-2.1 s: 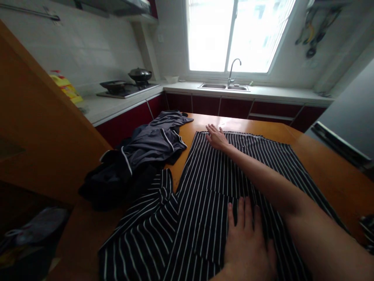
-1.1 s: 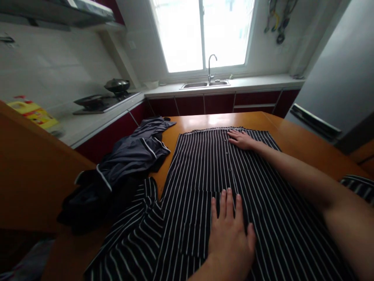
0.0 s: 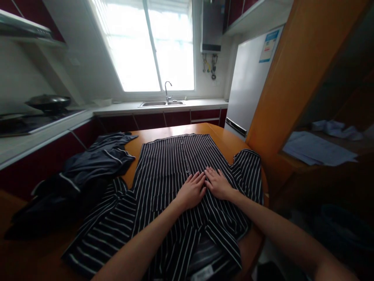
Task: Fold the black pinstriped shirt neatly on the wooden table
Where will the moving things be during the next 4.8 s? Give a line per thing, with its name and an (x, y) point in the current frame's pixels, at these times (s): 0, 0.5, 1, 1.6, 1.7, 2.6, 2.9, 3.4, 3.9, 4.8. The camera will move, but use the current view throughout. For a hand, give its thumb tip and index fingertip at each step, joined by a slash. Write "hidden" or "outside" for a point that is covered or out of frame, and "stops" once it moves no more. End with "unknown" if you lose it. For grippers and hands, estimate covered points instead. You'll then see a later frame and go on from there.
right hand: (205, 182)/(203, 171) (206, 181)/(204, 171) (206, 181)/(204, 171) (248, 153)/(246, 150) (256, 156)/(257, 156) unknown

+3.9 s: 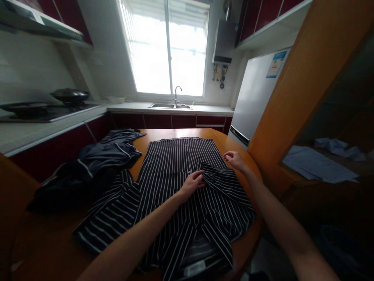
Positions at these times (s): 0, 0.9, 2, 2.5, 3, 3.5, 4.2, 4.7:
black pinstriped shirt: (184, 189) (189, 187) (188, 185) (188, 184) (189, 184) (190, 185) stops
left hand: (203, 175)/(203, 169) (196, 171)/(192, 176) (198, 162)/(194, 162) (194, 167)/(191, 156) (190, 168)/(191, 163) (222, 190)/(229, 181) (242, 208)/(250, 200) (245, 217)/(249, 200)
right hand: (224, 155)/(222, 157) (225, 163)/(224, 166) (226, 160)/(224, 165) (224, 165)/(222, 165) (224, 163)/(223, 165) (223, 164)/(222, 165) (220, 165)/(221, 161) (221, 163)/(223, 159)

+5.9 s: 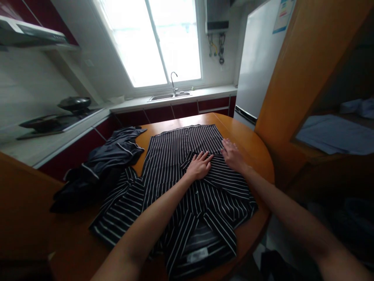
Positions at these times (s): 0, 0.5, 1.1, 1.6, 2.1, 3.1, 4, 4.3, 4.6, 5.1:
right hand: (223, 150)/(223, 142) (224, 165)/(226, 153) (218, 186)/(217, 169) (219, 154)/(224, 148) (201, 153)/(203, 145) (196, 166)/(193, 159) (198, 162)/(195, 158) (196, 163)/(193, 157) stops

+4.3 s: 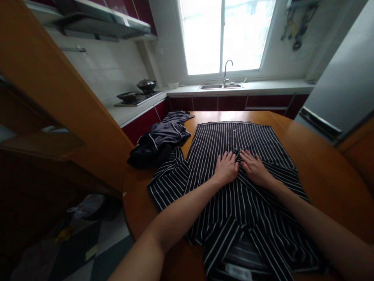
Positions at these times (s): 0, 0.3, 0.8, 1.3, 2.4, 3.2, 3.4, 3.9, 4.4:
left hand: (238, 163)/(236, 155) (238, 163)/(236, 155) (238, 164)/(237, 155) (238, 164)/(238, 155) (236, 150)/(234, 149) (239, 158)/(242, 151) (239, 158)/(240, 150) (240, 156)/(242, 154) (242, 160)/(244, 156)
right hand: (243, 163)/(238, 155) (241, 165)/(236, 157) (241, 165)/(236, 157) (240, 164)/(238, 155) (239, 163)/(236, 155) (240, 163)/(238, 153) (240, 162)/(238, 153) (252, 157)/(263, 152) (268, 154)/(287, 155)

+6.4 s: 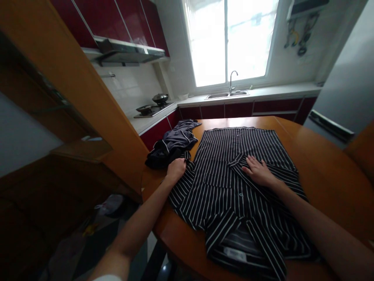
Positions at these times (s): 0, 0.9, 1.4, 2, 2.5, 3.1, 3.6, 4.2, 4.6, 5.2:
left hand: (185, 161)/(185, 163) (224, 164)/(230, 163) (198, 163)/(196, 164) (197, 164)/(195, 165) (197, 162)/(197, 161) (202, 159)/(203, 159) (200, 166)/(203, 166) (198, 206)/(205, 188) (199, 184)/(204, 171) (207, 159)/(207, 160)
right hand: (243, 166)/(245, 159) (241, 165)/(236, 161) (240, 165)/(236, 158) (241, 161)/(243, 153) (257, 154)/(257, 151) (301, 150)/(300, 148) (294, 156)/(291, 154) (293, 156)/(290, 155) stops

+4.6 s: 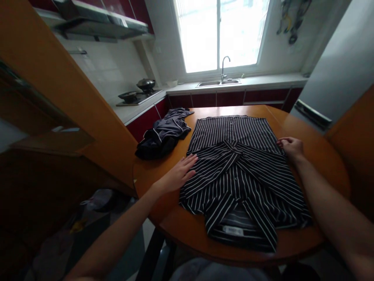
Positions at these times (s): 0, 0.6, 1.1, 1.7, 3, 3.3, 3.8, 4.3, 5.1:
left hand: (196, 173)/(200, 159) (202, 148)/(202, 149) (218, 148)/(222, 144) (228, 150)/(230, 143) (232, 151)/(232, 145) stops
right hand: (282, 143)/(278, 142) (280, 141)/(277, 141) (280, 141)/(277, 141) (277, 138)/(273, 138) (235, 160)/(232, 149) (235, 158)/(232, 148) (237, 151)/(238, 142) (232, 159)/(232, 148) (235, 156)/(236, 147)

